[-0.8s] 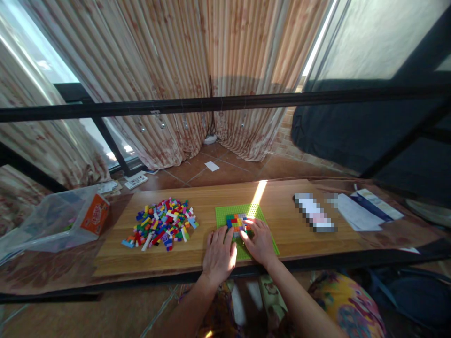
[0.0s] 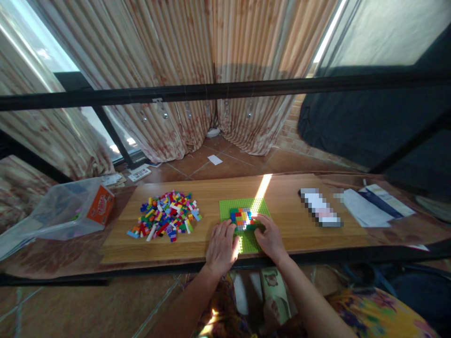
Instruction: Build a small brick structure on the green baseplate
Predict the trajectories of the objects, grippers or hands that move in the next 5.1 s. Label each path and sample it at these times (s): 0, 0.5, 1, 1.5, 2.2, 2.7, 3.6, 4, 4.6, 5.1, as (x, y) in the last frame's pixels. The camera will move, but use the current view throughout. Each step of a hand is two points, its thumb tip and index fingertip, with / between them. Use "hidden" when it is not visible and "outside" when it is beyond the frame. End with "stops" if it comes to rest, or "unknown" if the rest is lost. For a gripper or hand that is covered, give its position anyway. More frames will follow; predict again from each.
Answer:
left hand: (237, 238)/(237, 228) (237, 240)/(240, 226) (237, 240)/(240, 232) (237, 239)/(240, 233) (230, 222)/(235, 223) (231, 215)/(233, 219) (231, 215)/(233, 216) stops
right hand: (260, 230)/(252, 219) (260, 233)/(252, 223) (260, 232)/(255, 229) (260, 229)/(254, 232) (254, 211)/(253, 209) (253, 211)/(251, 214) (249, 210)/(252, 213) (246, 211)/(251, 212) (246, 211)/(251, 212) (248, 217)/(251, 213)

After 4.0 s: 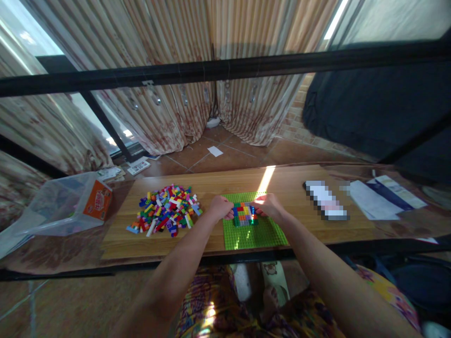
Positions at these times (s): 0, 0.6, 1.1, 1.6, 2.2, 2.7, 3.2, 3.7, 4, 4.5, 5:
left hand: (233, 209)/(234, 210) (236, 209)/(234, 213) (236, 211)/(232, 211) (236, 213)/(233, 214) (235, 214)/(233, 214) (235, 213)/(233, 214) (236, 213)/(234, 216) (234, 213)/(232, 210) (228, 223)/(229, 218) (164, 238)/(164, 232) (150, 237)/(150, 231)
right hand: (248, 205)/(253, 206) (248, 205)/(252, 206) (249, 211)/(252, 207) (252, 213)/(253, 207) (252, 214)/(252, 207) (253, 213)/(252, 208) (252, 213)/(252, 209) (246, 212)/(252, 203) (240, 225)/(247, 206) (241, 219)/(249, 203) (240, 219)/(247, 203)

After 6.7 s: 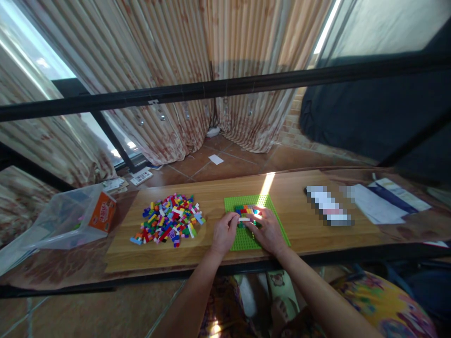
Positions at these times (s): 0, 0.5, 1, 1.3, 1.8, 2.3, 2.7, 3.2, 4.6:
long white brick: (244, 220) (244, 218) (246, 216) (256, 213) (248, 205) stops
left hand: (238, 217)/(242, 219) (240, 219)/(241, 218) (239, 220)/(241, 215) (238, 221)/(240, 215) (237, 221)/(240, 216) (237, 221)/(240, 216) (236, 221)/(239, 216) (237, 221)/(240, 217) (241, 215)/(237, 204)
right hand: (247, 223)/(246, 217) (249, 222)/(247, 218) (251, 220)/(248, 217) (256, 215)/(255, 214) (255, 204)/(252, 205) (251, 203)/(248, 208) (250, 203)/(248, 208) (249, 203)/(248, 209) (264, 205)/(258, 200)

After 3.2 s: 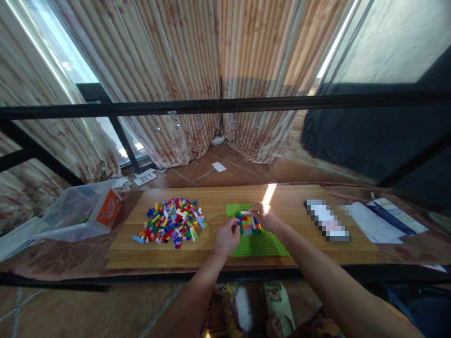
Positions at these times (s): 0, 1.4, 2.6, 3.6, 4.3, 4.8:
left hand: (238, 228)/(241, 224) (242, 222)/(238, 211) (243, 223)/(240, 211) stops
right hand: (251, 211)/(249, 217) (265, 214)/(259, 208) (253, 220)/(254, 210) stops

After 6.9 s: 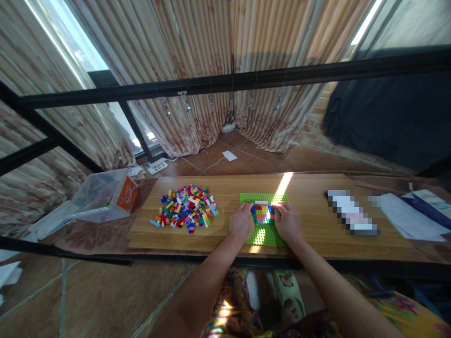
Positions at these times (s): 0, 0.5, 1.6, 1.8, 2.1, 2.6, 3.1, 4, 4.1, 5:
left hand: (250, 213)/(254, 205) (250, 213)/(254, 205) (249, 213)/(254, 205) (249, 213)/(252, 201) (250, 215)/(256, 203) (250, 214)/(254, 203) (249, 214)/(251, 199) (154, 205)/(151, 195) (157, 205)/(155, 193) (206, 231)/(212, 222)

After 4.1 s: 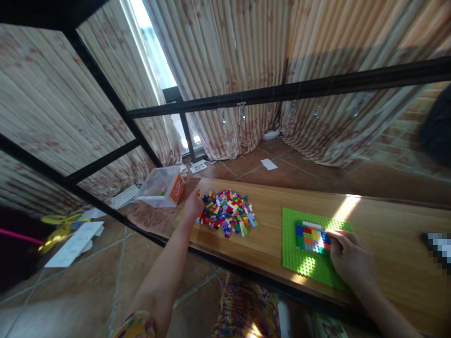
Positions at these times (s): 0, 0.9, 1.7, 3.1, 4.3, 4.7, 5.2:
blue brick: hidden (249, 237) (289, 226) (313, 226) (263, 233) (256, 236) (257, 236)
left hand: (200, 201)/(199, 190) (245, 238)/(251, 231) (293, 233)/(294, 223) (314, 233)/(316, 227) (263, 238)/(266, 231) (253, 241)/(256, 233) (223, 212)/(226, 201)

